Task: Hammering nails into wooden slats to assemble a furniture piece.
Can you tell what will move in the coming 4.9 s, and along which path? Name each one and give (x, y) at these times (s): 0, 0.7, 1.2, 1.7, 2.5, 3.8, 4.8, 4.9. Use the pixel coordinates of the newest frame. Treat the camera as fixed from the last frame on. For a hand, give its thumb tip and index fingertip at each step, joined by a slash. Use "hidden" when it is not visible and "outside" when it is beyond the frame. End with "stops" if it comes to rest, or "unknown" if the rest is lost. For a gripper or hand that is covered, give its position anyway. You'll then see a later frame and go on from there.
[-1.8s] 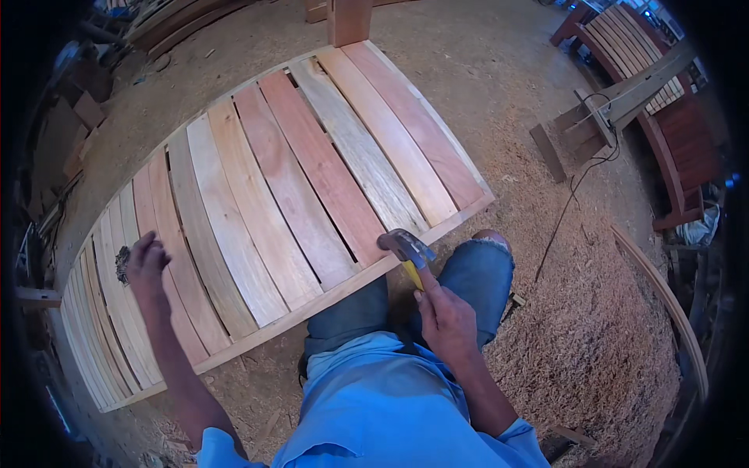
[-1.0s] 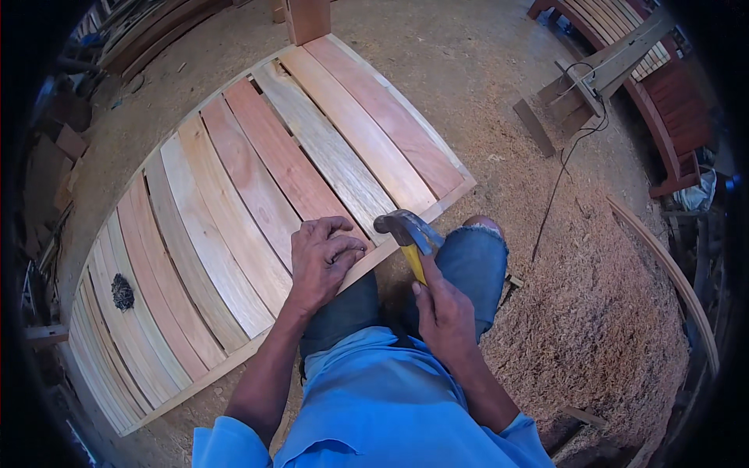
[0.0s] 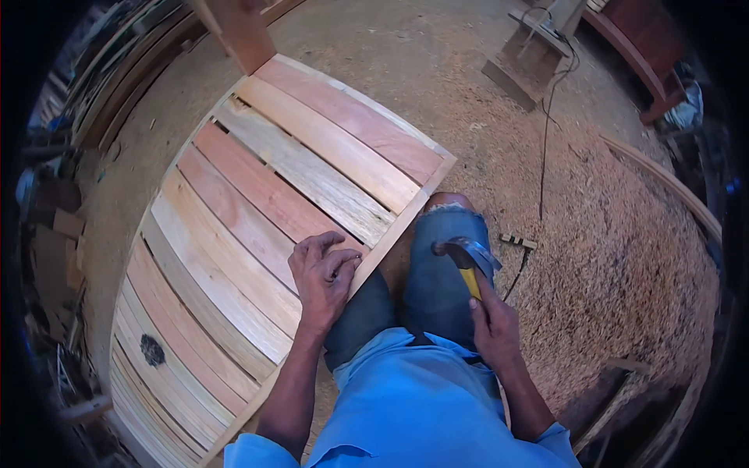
claw hammer with yellow handle: (469, 276) (400, 335) (376, 344) (375, 345) (381, 342) (379, 341) (454, 299) (454, 300)
left hand: (353, 264)/(356, 255) (265, 215)/(234, 189) (303, 248)/(295, 202) (319, 266)/(323, 213) (322, 269)/(322, 216) stops
right hand: (472, 304)/(474, 277) (419, 346)/(413, 322) (382, 338)/(382, 321) (376, 331)/(377, 313) (366, 271)/(370, 260) (389, 349)/(395, 334) (453, 317)/(459, 317) (454, 317)/(459, 320)

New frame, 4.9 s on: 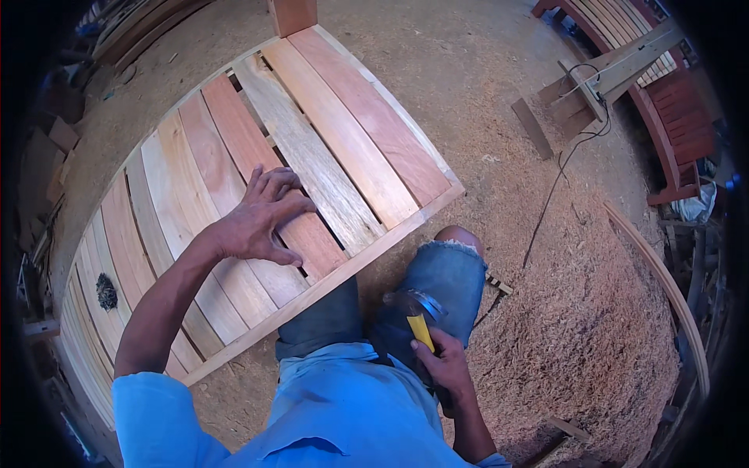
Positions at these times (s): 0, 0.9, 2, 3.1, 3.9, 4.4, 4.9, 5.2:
claw hammer with yellow handle: (419, 328) (434, 310) (378, 265) (367, 272) (369, 266) (328, 249) (328, 250) (332, 257)
small metal nail: hidden hidden hidden hidden hidden hidden (99, 291) (126, 288)
left hand: (295, 264)/(311, 208) (296, 265)/(304, 208) (297, 263)/(307, 206) (300, 264)/(313, 211) (317, 246)/(314, 197) (112, 300)/(107, 297) (96, 294)/(97, 289) (89, 290)/(87, 282)
right hand: (413, 343)/(418, 346) (421, 332)/(422, 334) (383, 284)/(385, 241) (391, 309)/(386, 283) (389, 284)/(395, 248) (370, 265)/(359, 226) (363, 266)/(357, 227) (361, 271)/(357, 234)

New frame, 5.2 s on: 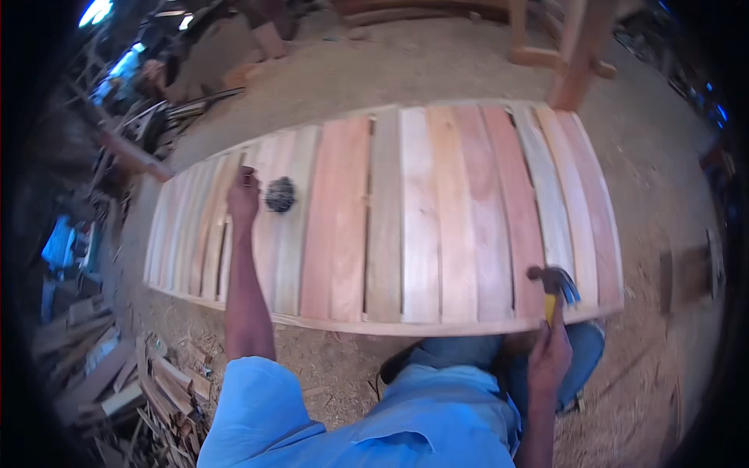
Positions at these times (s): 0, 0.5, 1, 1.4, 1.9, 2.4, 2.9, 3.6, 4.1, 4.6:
claw hammer with yellow handle: (551, 303) (538, 343) (540, 352) (518, 342) (559, 351) (558, 361) (571, 375) (515, 347) (518, 349) (534, 311)
small metal nail: (308, 207) (442, 265) (494, 310) (488, 310) (493, 312) hidden hidden hidden hidden hidden
left hand: (249, 178)/(251, 171) (436, 268)/(442, 258) (486, 313)/(492, 307) (488, 318)/(490, 310) (487, 315)/(490, 310) (484, 315)/(488, 310) (483, 259)/(493, 208) (480, 282)/(486, 203) unknown
right hand: (544, 324)/(559, 296) (533, 371)/(546, 343) (528, 379)/(546, 351) (513, 378)/(524, 349) (549, 372)/(573, 345) (549, 380)/(573, 354) (554, 386)/(580, 363) (510, 373)/(519, 355) (509, 368)/(518, 350) (530, 335)/(540, 306)

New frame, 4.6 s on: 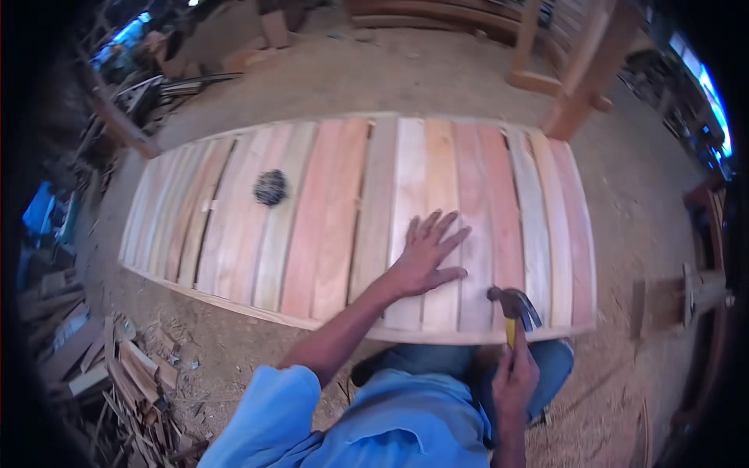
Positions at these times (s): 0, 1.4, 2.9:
claw hammer with yellow handle: (513, 328) (499, 331) (470, 358)
small metal nail: hidden (243, 173) (435, 322)
left hand: (457, 273)/(459, 227) (238, 167)/(241, 160) (434, 329)/(437, 321)
right hand: (507, 349)/(518, 323) (495, 353)/(509, 324) (465, 382)/(474, 357)

